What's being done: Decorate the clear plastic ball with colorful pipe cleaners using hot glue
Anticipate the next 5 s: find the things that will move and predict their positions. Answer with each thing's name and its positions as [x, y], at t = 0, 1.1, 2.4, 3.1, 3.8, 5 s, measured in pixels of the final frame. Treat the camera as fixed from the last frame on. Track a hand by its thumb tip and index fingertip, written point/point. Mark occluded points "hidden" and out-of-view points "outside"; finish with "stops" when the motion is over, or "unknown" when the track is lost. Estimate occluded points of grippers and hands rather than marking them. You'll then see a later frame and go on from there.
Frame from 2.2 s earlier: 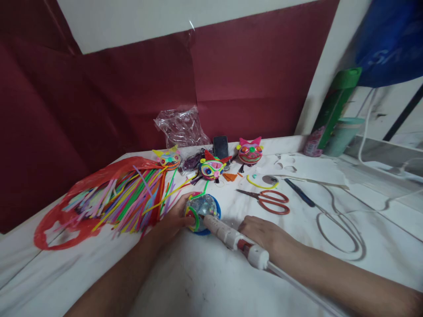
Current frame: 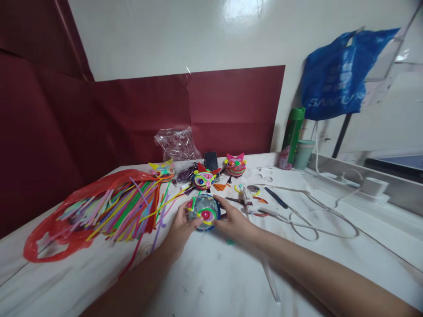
clear plastic ball with blue base and pipe-cleaner eyes: [204, 212] [201, 216] [199, 216] [198, 211] [197, 211] [193, 207]
left hand: [202, 216]/[192, 202] [204, 221]/[191, 204] [199, 215]/[185, 199] [190, 208]/[191, 196] [192, 209]/[190, 196] [189, 205]/[186, 193]
right hand: [213, 223]/[210, 196] [210, 223]/[210, 203] [213, 219]/[210, 201] [214, 218]/[209, 205] [214, 219]/[210, 205] [238, 183]/[239, 191]

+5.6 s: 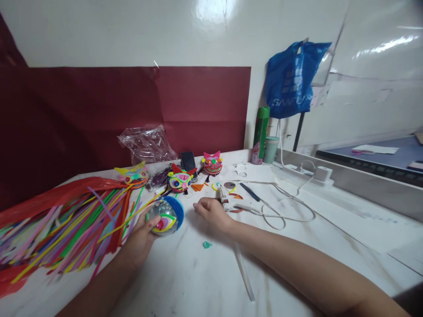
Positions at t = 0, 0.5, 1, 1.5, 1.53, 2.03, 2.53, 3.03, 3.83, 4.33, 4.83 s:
right hand: [195, 206]/[197, 210] [187, 231]/[177, 231] [188, 235]/[174, 230] [187, 236]/[174, 230] [187, 237]/[173, 231] [187, 237]/[173, 228] [189, 222]/[182, 212] [192, 225]/[182, 208] [190, 227]/[180, 208] [191, 228]/[180, 211] [188, 234]/[179, 211]

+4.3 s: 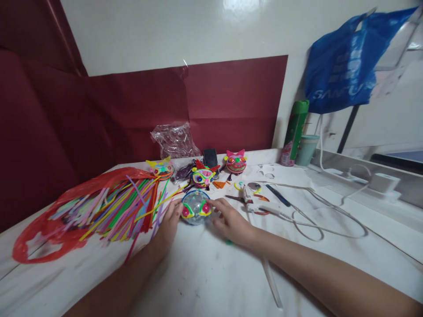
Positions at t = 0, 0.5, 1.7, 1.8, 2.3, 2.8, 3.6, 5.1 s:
clear plastic ball with blue base and pipe-cleaner eyes: [196, 207] [193, 209] [200, 215] [201, 215] [200, 213] [200, 213] [193, 209] [198, 215]
white hot glue gun: [248, 196] [248, 196] [248, 196] [248, 196] [248, 196] [248, 196] [248, 196] [234, 220]
left hand: [182, 204]/[184, 200] [197, 218]/[184, 195] [201, 232]/[192, 198] [201, 231]/[191, 198] [191, 211]/[190, 198] [198, 222]/[190, 198] [196, 215]/[185, 194] [203, 229]/[191, 199]
right hand: [215, 221]/[205, 203] [212, 226]/[204, 203] [210, 235]/[203, 200] [210, 235]/[204, 198] [211, 225]/[207, 198] [210, 225]/[207, 198] [244, 183]/[240, 179] [239, 233]/[234, 236]

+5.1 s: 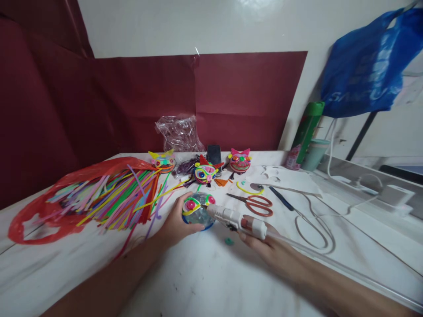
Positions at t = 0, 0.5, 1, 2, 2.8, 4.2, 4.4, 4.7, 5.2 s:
clear plastic ball with blue base and pipe-cleaner eyes: [198, 210] [199, 211] [199, 211] [199, 211] [199, 211] [200, 211] [200, 212] [200, 212] [191, 201]
white hot glue gun: [237, 219] [236, 222] [236, 222] [236, 221] [237, 220] [252, 202] [261, 196] [268, 191] [272, 194]
left hand: [202, 226]/[192, 194] [202, 226]/[193, 193] [202, 226]/[193, 193] [202, 226]/[192, 194] [203, 227]/[193, 194] [203, 227]/[193, 194] [203, 227]/[193, 194] [201, 227]/[193, 194] [197, 211]/[184, 188]
right hand: [241, 233]/[235, 236] [239, 234]/[243, 240] [239, 234]/[245, 241] [238, 234]/[239, 239] [240, 234]/[239, 238] [250, 217]/[243, 213] unknown

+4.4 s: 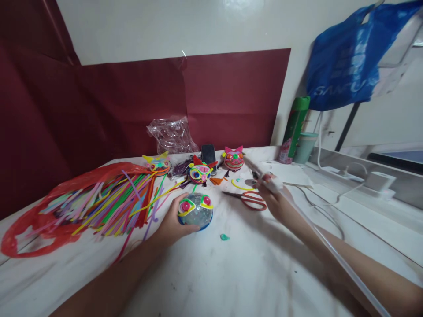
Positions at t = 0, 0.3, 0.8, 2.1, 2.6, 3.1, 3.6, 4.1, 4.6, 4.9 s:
clear plastic ball with blue base and pipe-cleaner eyes: [196, 212] [195, 212] [185, 202] [197, 216] stops
white hot glue gun: [252, 192] [260, 187] [265, 189] stops
left hand: [198, 227]/[188, 195] [197, 226]/[187, 195] [192, 211]/[178, 190] [193, 216]/[191, 198] stops

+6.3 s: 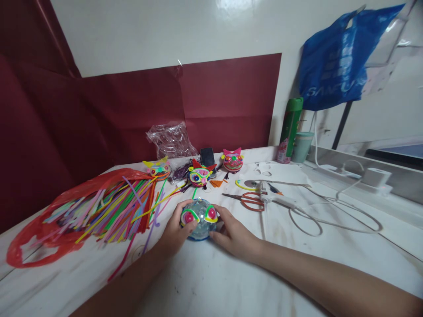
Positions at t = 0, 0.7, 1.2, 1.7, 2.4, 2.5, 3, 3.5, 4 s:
right hand: [212, 234]/[208, 208] [213, 235]/[209, 207] [212, 235]/[208, 208] [213, 234]/[208, 207] [214, 238]/[204, 219] [213, 240]/[202, 223] [211, 241]/[201, 225] [214, 232]/[205, 215] [213, 236]/[202, 225]

